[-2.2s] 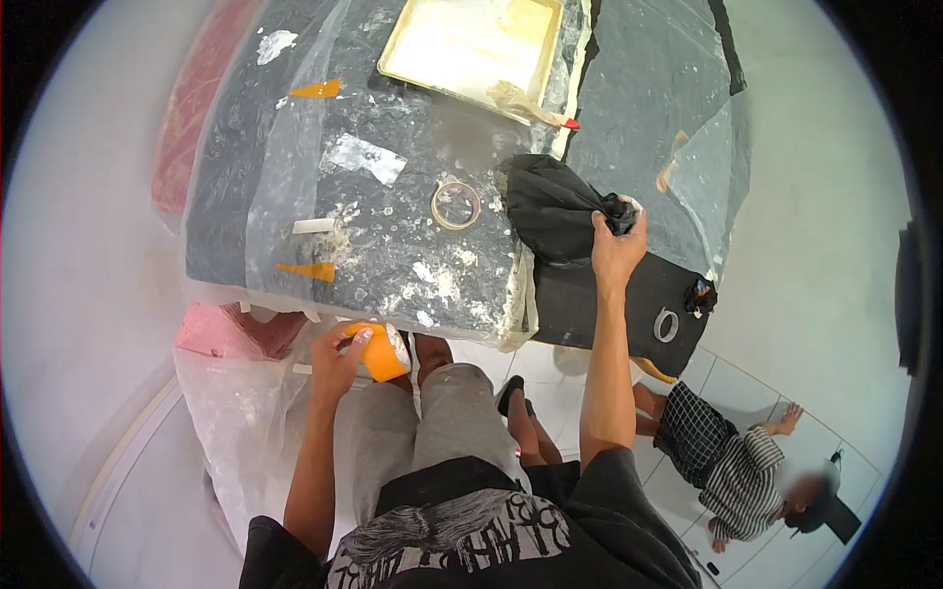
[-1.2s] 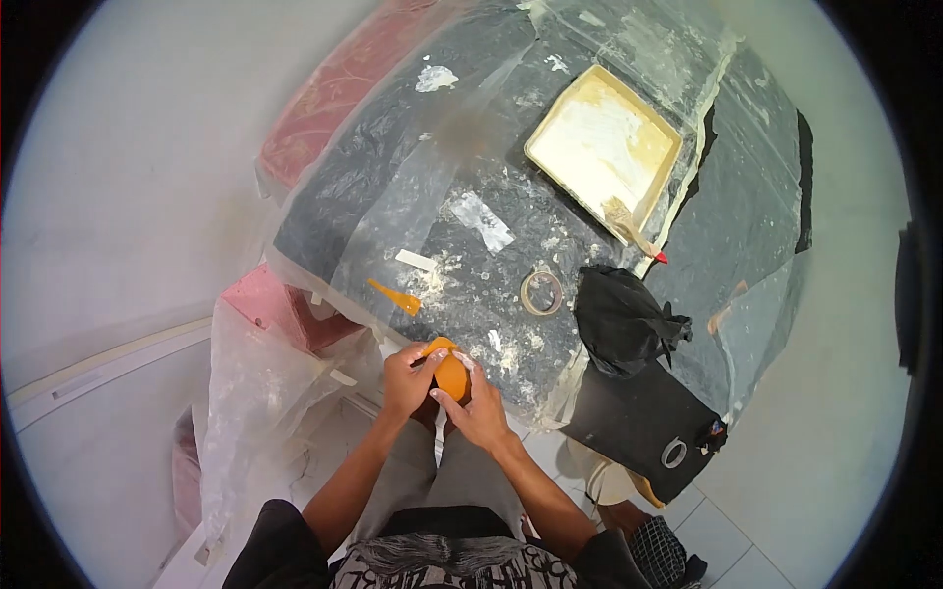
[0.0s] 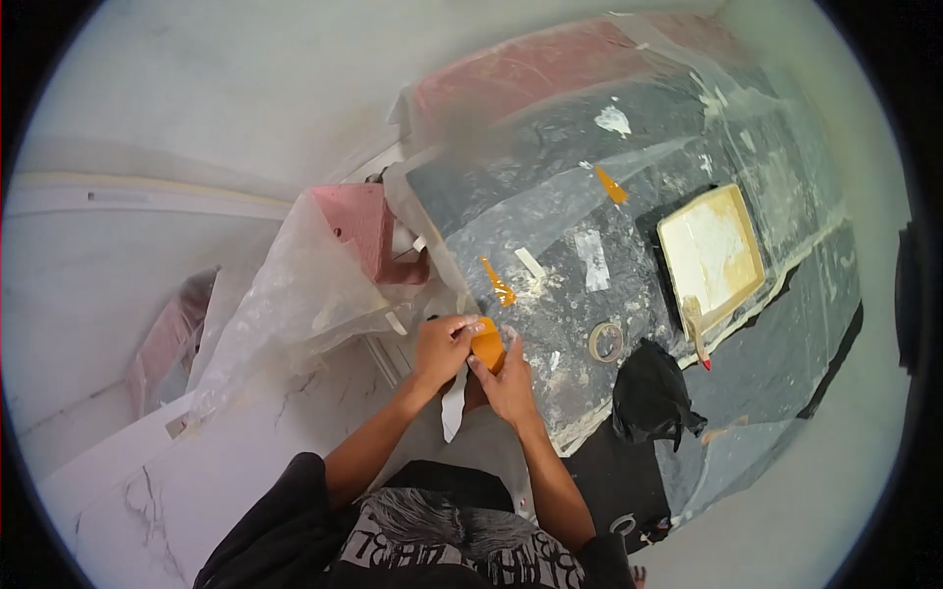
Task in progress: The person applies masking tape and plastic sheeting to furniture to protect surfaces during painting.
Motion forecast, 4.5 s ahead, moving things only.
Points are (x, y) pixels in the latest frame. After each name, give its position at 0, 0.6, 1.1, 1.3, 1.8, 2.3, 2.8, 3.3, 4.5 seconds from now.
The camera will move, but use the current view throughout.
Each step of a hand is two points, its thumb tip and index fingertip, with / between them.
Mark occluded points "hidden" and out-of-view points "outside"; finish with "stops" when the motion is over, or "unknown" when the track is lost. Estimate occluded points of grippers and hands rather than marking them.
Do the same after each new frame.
orange tape roll: (488, 343) (398, 309) (380, 288) (368, 307) (374, 288) (383, 504) hidden hidden (574, 337)
left hand: (482, 328)/(478, 320) (346, 314)/(356, 291) (310, 315)/(297, 266) (293, 314)/(267, 258) (198, 357)/(156, 300) (81, 501)/(70, 490) unknown
right hand: (478, 360)/(509, 331) (378, 333)/(404, 290) (361, 334)/(395, 263) (350, 345)/(387, 278) (355, 374)/(387, 346) (307, 547)/(360, 569) unknown

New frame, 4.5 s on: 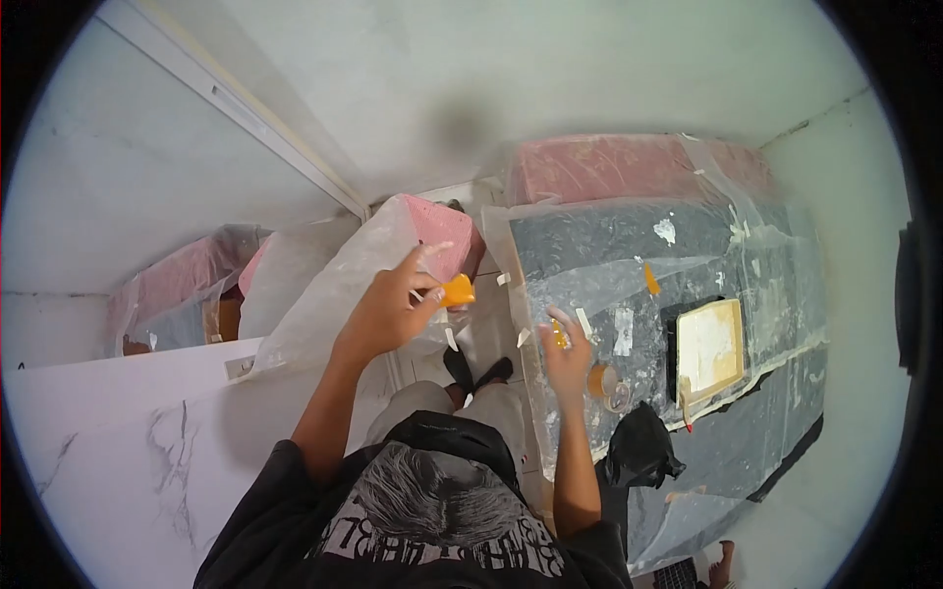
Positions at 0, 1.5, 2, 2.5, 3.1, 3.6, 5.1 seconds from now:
translucent plastic sheet: (339, 287) (359, 296) (346, 248) (346, 202) (290, 176) (307, 194) (302, 275)
strip of orange tape: (457, 290) (523, 299) (519, 284) (525, 266) (512, 235) (569, 446) outside
left hand: (439, 294)/(446, 246) (384, 331)/(389, 334) (341, 243)/(349, 242) (292, 188)/(299, 186) (165, 201)/(175, 193) (176, 206)/(187, 202) (207, 203)/(239, 189)
right hand: (546, 329)/(558, 315) (513, 266)/(516, 266) (515, 249)/(517, 249) (528, 230)/(528, 231) (514, 209)/(518, 201) (588, 466)/(650, 408) (426, 288)/(424, 283)

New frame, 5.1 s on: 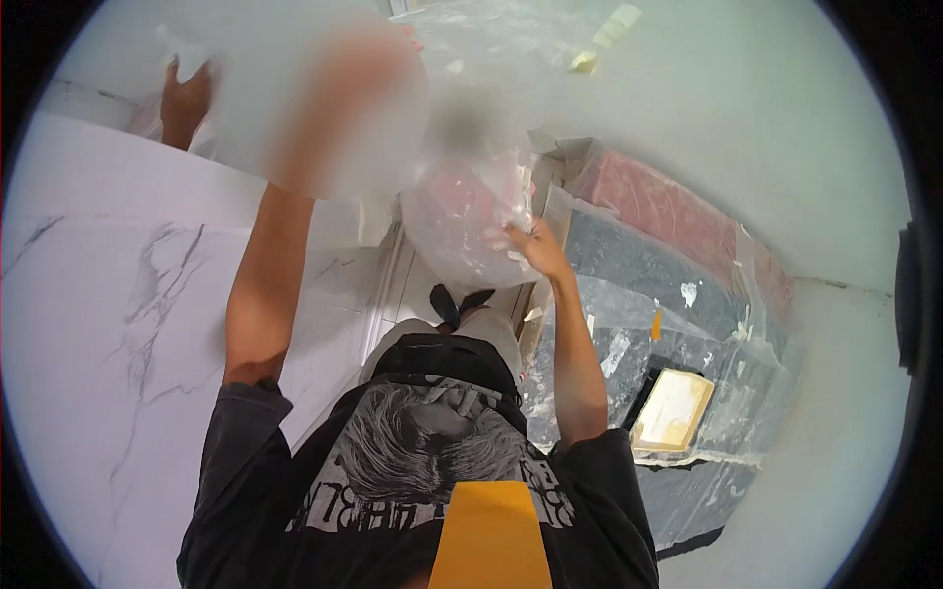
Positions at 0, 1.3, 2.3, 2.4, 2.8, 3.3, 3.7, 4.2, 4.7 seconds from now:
translucent plastic sheet: (420, 155) (383, 102) outside outside hidden hidden hidden hidden hidden
left hand: (375, 32)/(406, 40) (290, 231)/(306, 207) unknown
right hand: (505, 229)/(501, 223) outside unknown

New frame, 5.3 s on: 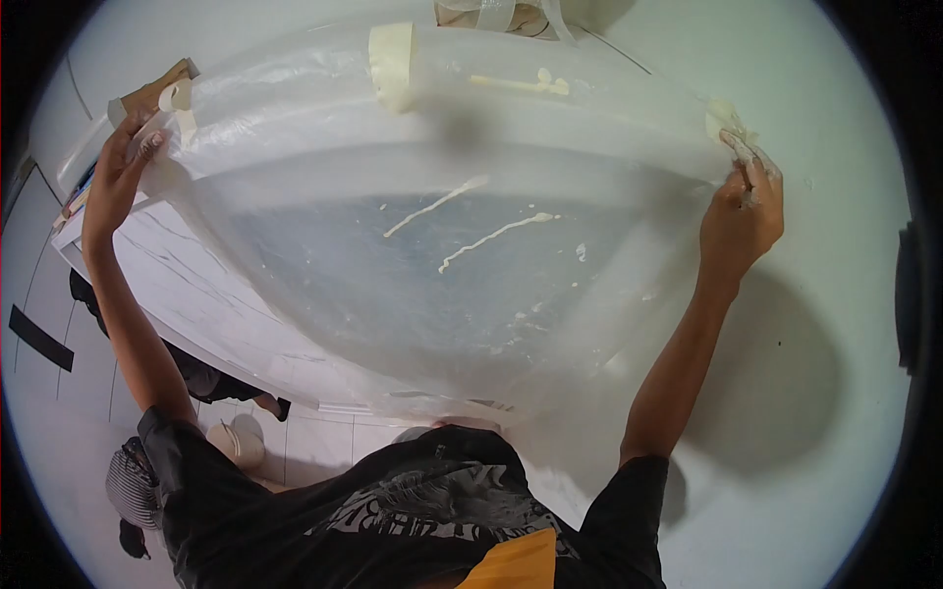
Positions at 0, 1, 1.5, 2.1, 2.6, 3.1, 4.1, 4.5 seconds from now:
translucent plastic sheet: (435, 236) (509, 228) (476, 223) (477, 236) (486, 279) (460, 220) (451, 240) (448, 255)
left hand: (158, 133)/(145, 113) (195, 176)/(194, 136) (183, 148)/(192, 118) (168, 125)/(175, 112) (199, 119)/(206, 113) (221, 96)/(233, 68) (263, 118)/(291, 82) (493, 136)/(566, 94)
right hand: (749, 168)/(735, 137) (733, 170)/(725, 139) (710, 162)/(726, 149) (667, 126)/(720, 140) (696, 128)/(734, 140) (671, 135)/(697, 135) (708, 159)/(718, 135) (708, 156)/(708, 136)

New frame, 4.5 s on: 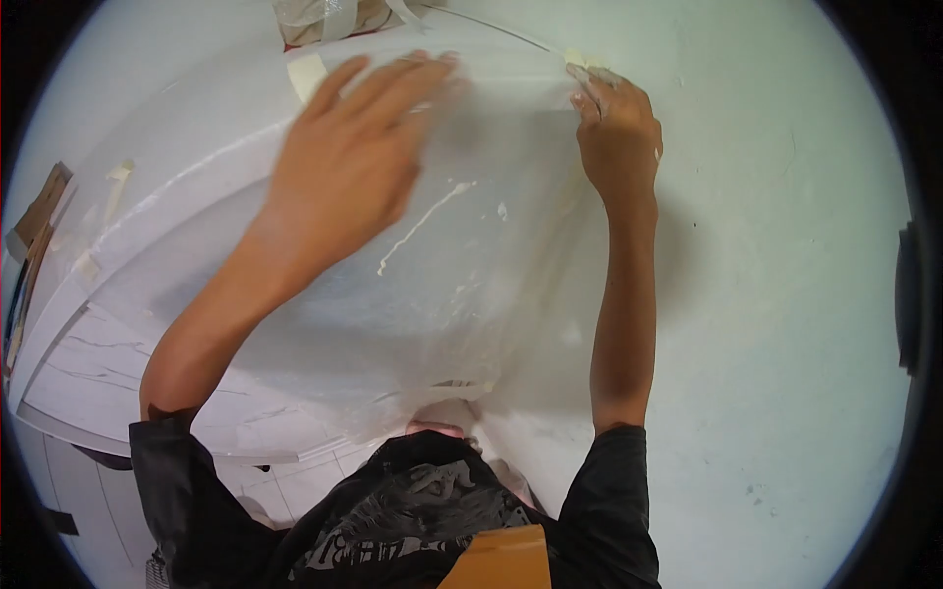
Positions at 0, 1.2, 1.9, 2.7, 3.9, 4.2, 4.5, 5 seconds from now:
translucent plastic sheet: (383, 258) (373, 204) (385, 197) (414, 176) (446, 193) (420, 193) (419, 194) (404, 188)
strip of orange tape: (501, 561) (501, 561) (477, 449) (574, 239) (542, 486) (576, 497) (445, 461) (478, 288)
left hand: (398, 135)/(458, 80) (515, 74)/(523, 68) (492, 73)/(509, 66) (492, 77)/(508, 53) (493, 71)/(513, 61) (485, 75)/(504, 53) (484, 72)/(502, 54) (492, 78)/(513, 55)
right hand: (589, 96)/(585, 79) (595, 227)/(607, 173) (525, 333)/(532, 333) (588, 196)/(601, 180) (698, 485)/(741, 466) (662, 452)/(767, 379) (539, 383)/(521, 374) (490, 256)/(476, 239)

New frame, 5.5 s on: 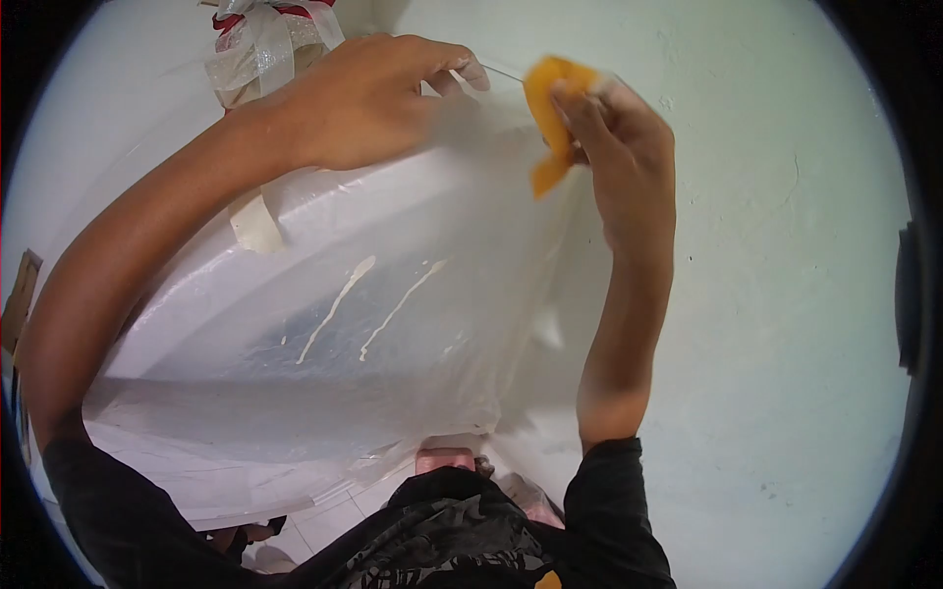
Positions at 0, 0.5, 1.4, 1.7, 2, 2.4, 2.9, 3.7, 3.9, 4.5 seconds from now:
translucent plastic sheet: (354, 294) (349, 291) (348, 295) (348, 298) (358, 296) (358, 292) (344, 301) (342, 305) (342, 304) (348, 326)
strip of orange tape: (551, 118) (546, 133) (454, 219) (456, 205) stops
small piece of orange tape: (548, 582) (548, 582) (548, 582) outside outside (582, 47) (545, 59) (499, 76) (498, 81) (517, 88)
left hand: (454, 98)/(471, 78) (468, 51)/(473, 60) (457, 57)/(471, 74) (461, 53)/(471, 77) (441, 72)/(452, 76) (447, 78)/(461, 85) (456, 97)/(476, 100) (451, 99)/(473, 100) (453, 98)/(474, 100) (467, 113)/(479, 92)
right hand: (560, 88)/(553, 87) (539, 101)/(535, 68) (469, 293)/(575, 170) outside outside (611, 64)/(600, 59) (530, 32)/(530, 17) (531, 80)/(534, 87) (531, 82)/(531, 89) (555, 97)/(550, 118)

